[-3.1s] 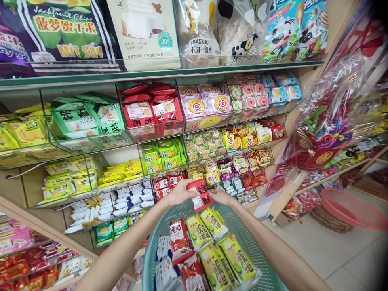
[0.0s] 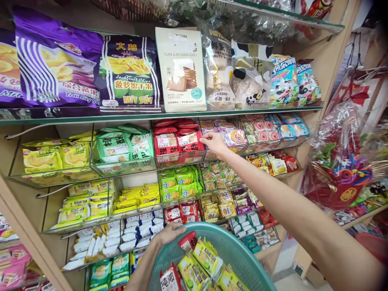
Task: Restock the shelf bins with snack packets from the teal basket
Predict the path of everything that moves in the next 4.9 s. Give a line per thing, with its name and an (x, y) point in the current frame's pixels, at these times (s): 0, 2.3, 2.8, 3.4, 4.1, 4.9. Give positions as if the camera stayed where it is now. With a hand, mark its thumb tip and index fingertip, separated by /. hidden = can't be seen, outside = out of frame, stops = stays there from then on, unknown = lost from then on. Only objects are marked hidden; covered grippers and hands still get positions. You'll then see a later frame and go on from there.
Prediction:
teal plastic basket: (207, 264) outside outside outside outside (211, 270)
red snack packet with white label: (190, 141) (181, 256) (183, 254) (173, 260) stops
left hand: (188, 228)/(189, 234) (181, 213)/(192, 236) (181, 212)/(190, 235) (180, 215)/(191, 238) (188, 220)/(191, 234) (184, 240)/(186, 237)
right hand: (199, 139)/(201, 140) (188, 240)/(188, 240) (194, 234)/(193, 236) (201, 237)/(199, 236) (203, 232)/(201, 233) (203, 223)/(203, 224)

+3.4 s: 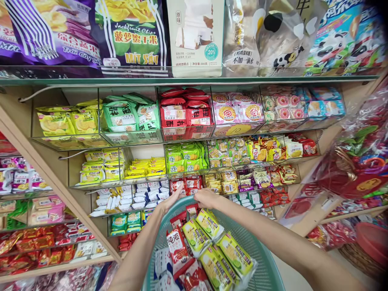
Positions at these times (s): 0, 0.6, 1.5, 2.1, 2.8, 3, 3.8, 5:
teal plastic basket: (211, 251) (210, 249) (207, 230) (202, 216) (195, 209) (195, 210) (196, 212) (202, 228)
red snack packet with white label: (199, 116) (199, 116) (199, 116) (199, 116) (195, 114) (196, 114) (193, 114) (184, 129)
left hand: (183, 185)/(192, 205) (191, 191)/(193, 202) (186, 206)/(188, 204) (180, 205)/(184, 204) (176, 206)/(180, 204) (176, 205)/(179, 203) stops
right hand: (201, 205)/(200, 204) (203, 202)/(201, 202) (204, 195)/(204, 196) (200, 97)/(199, 97) (184, 93)/(184, 96) (183, 93)/(183, 94) (183, 98)/(187, 96) (198, 118)/(199, 116)

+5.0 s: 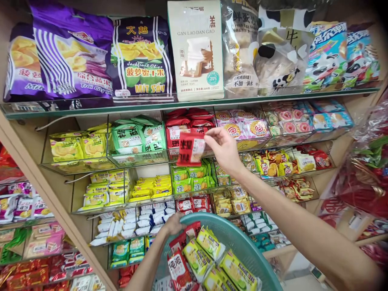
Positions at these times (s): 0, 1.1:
teal plastic basket: (215, 259) (222, 282)
red snack packet with white label: (191, 149) (222, 274)
right hand: (205, 138)/(206, 136) (230, 249)/(238, 258)

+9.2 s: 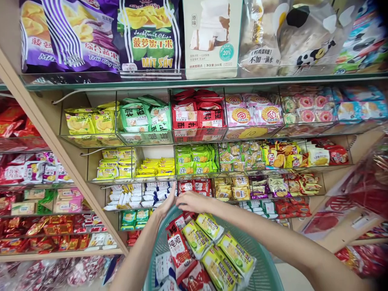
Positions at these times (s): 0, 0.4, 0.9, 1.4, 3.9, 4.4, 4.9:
teal plastic basket: (212, 252) (215, 251) (214, 251) (216, 253) (213, 264) (211, 263) (210, 261)
red snack packet with white label: (189, 216) (190, 215) (194, 212) hidden (195, 215) (178, 219) (174, 225)
right hand: (181, 209)/(178, 211) (195, 212)/(194, 214) (203, 202)/(202, 204) (186, 214)/(186, 215) (200, 198)/(199, 201) (179, 206)/(179, 208) (173, 216)/(176, 217)

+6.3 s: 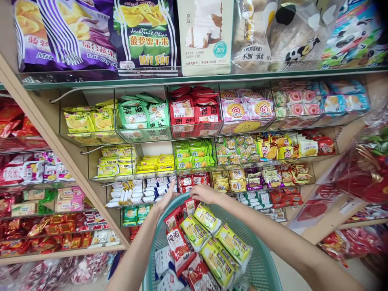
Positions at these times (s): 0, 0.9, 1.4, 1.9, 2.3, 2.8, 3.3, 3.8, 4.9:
teal plastic basket: (211, 247) (213, 247) (215, 248) (214, 243) (212, 234) (203, 214) (201, 207) stops
right hand: (194, 199)/(192, 201) (183, 211)/(178, 211) unknown

